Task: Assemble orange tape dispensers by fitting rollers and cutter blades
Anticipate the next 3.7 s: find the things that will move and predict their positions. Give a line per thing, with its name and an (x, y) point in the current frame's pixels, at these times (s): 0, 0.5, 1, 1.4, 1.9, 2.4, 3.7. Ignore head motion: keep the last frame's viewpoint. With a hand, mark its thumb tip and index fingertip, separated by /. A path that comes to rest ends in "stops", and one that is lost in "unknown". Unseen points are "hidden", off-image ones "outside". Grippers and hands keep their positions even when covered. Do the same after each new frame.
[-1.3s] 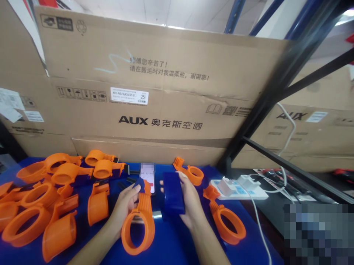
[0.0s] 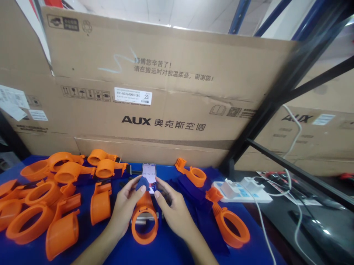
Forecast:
orange tape dispenser: (145, 217) (146, 219) (149, 214) (137, 195) (131, 195) (150, 209) hidden
curved blue plastic cover: (157, 206) (157, 200) (155, 196) (154, 206) (150, 206) (166, 191) hidden
left hand: (144, 185)/(141, 176) (145, 187)/(143, 176) (143, 188)/(140, 173) (149, 198)/(142, 178) (145, 197)/(137, 183) (151, 210)/(148, 178) unknown
right hand: (156, 191)/(155, 176) (154, 193)/(151, 180) (152, 199)/(153, 175) (147, 213)/(149, 185) (146, 212)/(148, 187) (164, 195)/(156, 190) (173, 187)/(161, 195)

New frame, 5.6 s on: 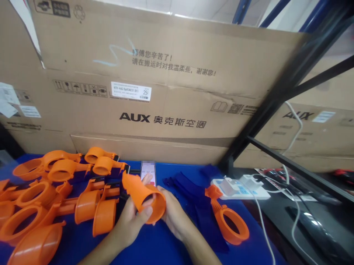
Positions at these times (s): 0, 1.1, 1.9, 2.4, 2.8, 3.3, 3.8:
orange tape dispenser: (147, 200) (133, 201) (140, 207) (140, 214) (139, 221) (139, 229) (139, 229)
left hand: (150, 199)/(148, 178) (127, 185)/(135, 180) (136, 187)/(144, 184) unknown

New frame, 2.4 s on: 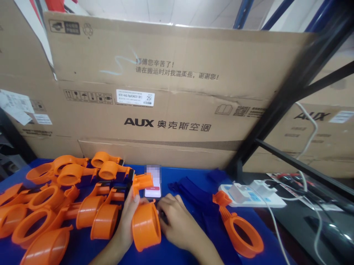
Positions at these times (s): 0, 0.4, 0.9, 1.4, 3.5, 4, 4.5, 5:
orange tape dispenser: (144, 221) (144, 228) (143, 236) (143, 237) hidden hidden (132, 222) (153, 238)
metal cutter blade: hidden (167, 188) (171, 190) (172, 189) (156, 183) (148, 179) (140, 175) (144, 184)
right hand: (163, 214)/(160, 216) (172, 187)/(170, 189) (174, 186)/(171, 184) (175, 186)/(173, 185) (165, 194)/(158, 186) (138, 224)/(133, 205) (153, 207)/(151, 207) (164, 197)/(160, 186)

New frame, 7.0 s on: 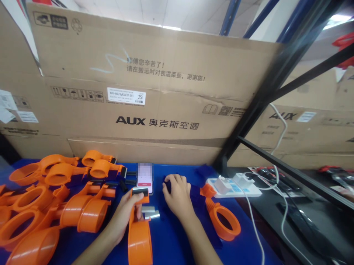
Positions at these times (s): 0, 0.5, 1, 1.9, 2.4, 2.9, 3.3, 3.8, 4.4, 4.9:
black roller: (141, 192) (138, 190) (137, 190) (139, 192) (138, 192) (137, 193) (137, 193) (138, 200) hidden hidden
small blue plastic end cap: (168, 185) (163, 181) (153, 188) (150, 196) (148, 196) (147, 196) (146, 196) (147, 204) (150, 200) (147, 195)
left hand: (143, 192)/(141, 199) (139, 189)/(136, 207) (139, 189)/(139, 203) (142, 192)/(142, 197) (143, 195)/(143, 194) (144, 195)/(142, 196) (143, 196)/(143, 194) (147, 214)/(144, 185) (149, 204)/(153, 187) (147, 196)/(148, 184)
right hand: (166, 183)/(165, 181) (158, 183)/(160, 175) (152, 188)/(151, 185) (152, 202)/(146, 178) (150, 199)/(145, 181) (150, 200)/(144, 184) (150, 201)/(145, 181) (150, 202)/(145, 182) (149, 198)/(151, 185) (152, 190)/(150, 180)

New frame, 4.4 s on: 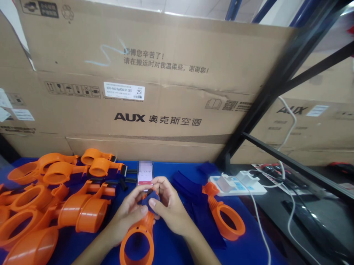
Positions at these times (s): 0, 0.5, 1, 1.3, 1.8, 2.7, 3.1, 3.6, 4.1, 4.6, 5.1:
orange tape dispenser: (138, 235) (139, 232) (137, 218) (135, 218) (137, 219) (144, 216) (146, 218) (146, 213) (133, 198) (131, 198) (156, 202)
curved blue plastic cover: hidden hidden hidden hidden (176, 179) (161, 189) (154, 196) (155, 197) (152, 203) (151, 203) (150, 186)
small blue plastic end cap: (151, 200) (148, 195) (132, 186) (128, 184) (131, 186) (133, 187) (136, 192) (135, 197) hidden hidden hidden
left hand: (149, 204)/(153, 186) (147, 196)/(149, 183) (133, 181)/(145, 185) (131, 180)/(142, 186) (134, 181)/(142, 187) (138, 185)/(137, 178) (141, 191)/(135, 177) (140, 193)/(133, 176) (146, 200)/(131, 183) (144, 198)/(132, 186) (127, 184)/(130, 173)
right hand: (150, 198)/(152, 184) (152, 190)/(151, 179) (178, 184)/(179, 176) (179, 182)/(177, 181) (175, 183)/(175, 183) (156, 190)/(156, 172) (146, 202)/(143, 182) (146, 204)/(146, 179) (145, 209)/(146, 185) (142, 211)/(143, 184) (166, 189)/(160, 176)

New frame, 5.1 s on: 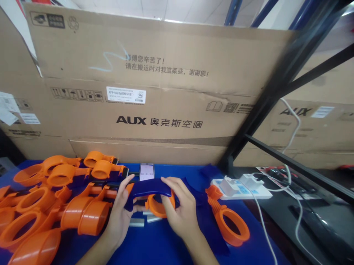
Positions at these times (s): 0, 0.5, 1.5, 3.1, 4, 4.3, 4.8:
orange tape dispenser: (157, 205) (149, 187) (186, 165) (188, 168) stops
orange tape dispenser: (36, 247) (36, 247) (36, 247) hidden (87, 228) (149, 219) (144, 202)
metal cutter blade: hidden hidden hidden hidden (153, 195) (158, 198) (161, 183)
left hand: (128, 186)/(131, 175) (125, 177)/(136, 180) (143, 192)/(142, 198) unknown
right hand: (167, 192)/(161, 179) (154, 198)/(162, 170) (190, 160)/(198, 158) (156, 191)/(152, 191) (153, 198)/(149, 190) (162, 188)/(158, 180) (166, 186)/(158, 183)

